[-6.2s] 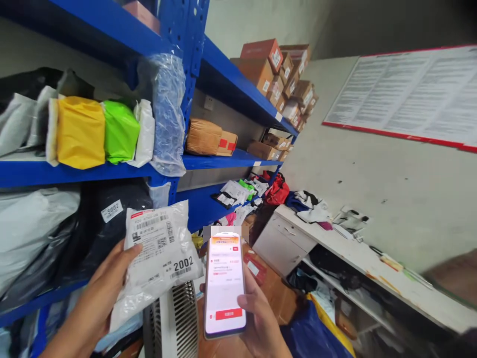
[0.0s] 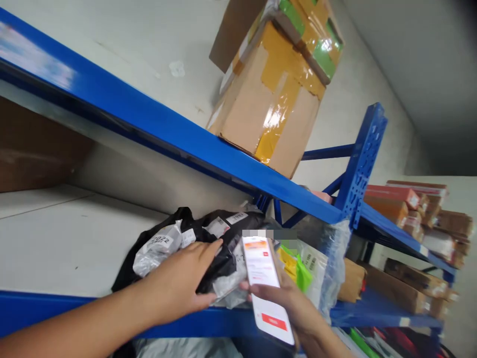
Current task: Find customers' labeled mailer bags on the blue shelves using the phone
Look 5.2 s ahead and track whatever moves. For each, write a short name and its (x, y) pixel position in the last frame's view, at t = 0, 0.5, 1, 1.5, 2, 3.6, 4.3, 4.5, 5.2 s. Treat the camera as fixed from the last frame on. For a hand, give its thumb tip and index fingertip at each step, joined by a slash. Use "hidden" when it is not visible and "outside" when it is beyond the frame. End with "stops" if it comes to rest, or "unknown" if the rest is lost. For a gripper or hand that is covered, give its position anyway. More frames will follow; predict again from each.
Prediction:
smartphone: (266, 288) (291, 321) outside outside outside hidden hidden hidden hidden
white mailer bag labeled 2002: (233, 273) (244, 265) (244, 265) (244, 265) hidden hidden hidden hidden hidden
small white mailer bag labeled 2022: (158, 249) (158, 249) (160, 245) outside hidden hidden hidden hidden hidden
black mailer bag: (190, 244) (169, 262) (181, 272) (181, 272) hidden hidden hidden hidden hidden
left hand: (210, 283)/(221, 244) (203, 291)/(222, 265) (166, 240)/(163, 223) outside unknown

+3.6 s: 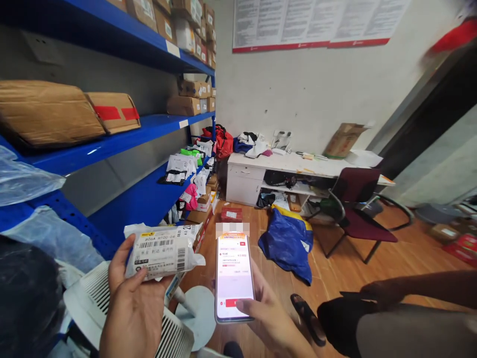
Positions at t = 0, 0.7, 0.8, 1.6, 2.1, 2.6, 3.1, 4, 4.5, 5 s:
smartphone: (234, 276) (240, 280) (243, 278) (284, 284) (307, 313) (300, 304) (277, 289) (265, 304) (271, 308) (263, 307)
small white mailer bag labeled 2022: (162, 252) (181, 256) (182, 255) (306, 233) (396, 272) (416, 250) outside hidden hidden hidden
left hand: (149, 258)/(133, 235) (174, 254)/(153, 238) (178, 255)/(156, 238) (301, 231)/(273, 205) (398, 260)/(382, 233) (416, 239)/(390, 215) (263, 294)/(256, 279) (255, 305)/(249, 291) (258, 305)/(240, 289) (250, 304)/(251, 291)
right hand: (237, 305)/(234, 255) (241, 304)/(238, 256) (246, 303)/(242, 255) (295, 303)/(282, 259) (325, 295)/(303, 281) (294, 315)/(297, 276) (283, 275)/(270, 265) (272, 315)/(261, 274) (281, 271)/(267, 285) (272, 317)/(259, 287)

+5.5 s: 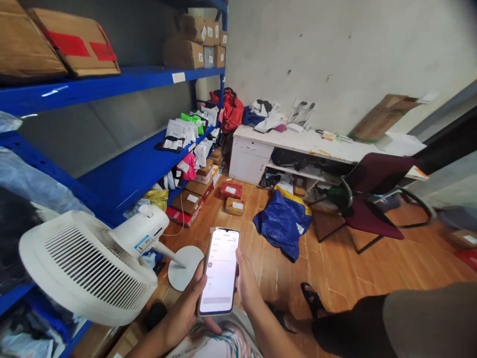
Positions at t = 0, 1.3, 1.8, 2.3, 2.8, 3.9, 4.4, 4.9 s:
right hand: (235, 246)/(220, 255) (236, 248)/(223, 247) (220, 273)/(221, 249) (218, 276)/(220, 253) (232, 255)/(223, 259) (227, 269)/(222, 252) (227, 268)/(221, 252) (227, 264)/(222, 252)

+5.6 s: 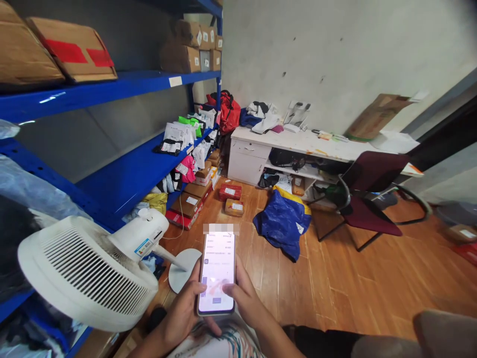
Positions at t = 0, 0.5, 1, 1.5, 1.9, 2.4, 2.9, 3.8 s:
left hand: (206, 281)/(206, 253) (207, 288)/(208, 255) (212, 295)/(207, 255) (215, 283)/(207, 255) (213, 286)/(209, 252) (216, 286)/(209, 254) (210, 284)/(209, 254) (207, 272)/(207, 251)
right hand: (224, 288)/(221, 254) (229, 286)/(222, 251) (216, 294)/(221, 255) (220, 290)/(221, 253) (220, 288)/(221, 253) (219, 288)/(220, 254) (224, 290)/(222, 253) (231, 274)/(223, 248)

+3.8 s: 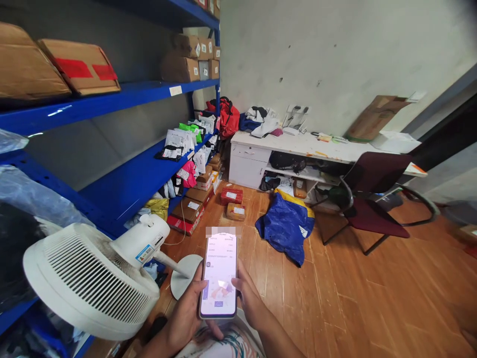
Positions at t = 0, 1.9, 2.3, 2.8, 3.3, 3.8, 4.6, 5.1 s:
smartphone: (219, 274) (429, 309) outside hidden hidden hidden hidden hidden
left hand: (208, 278)/(208, 256) (424, 303)/(428, 319) outside unknown
right hand: (231, 280)/(223, 253) outside unknown

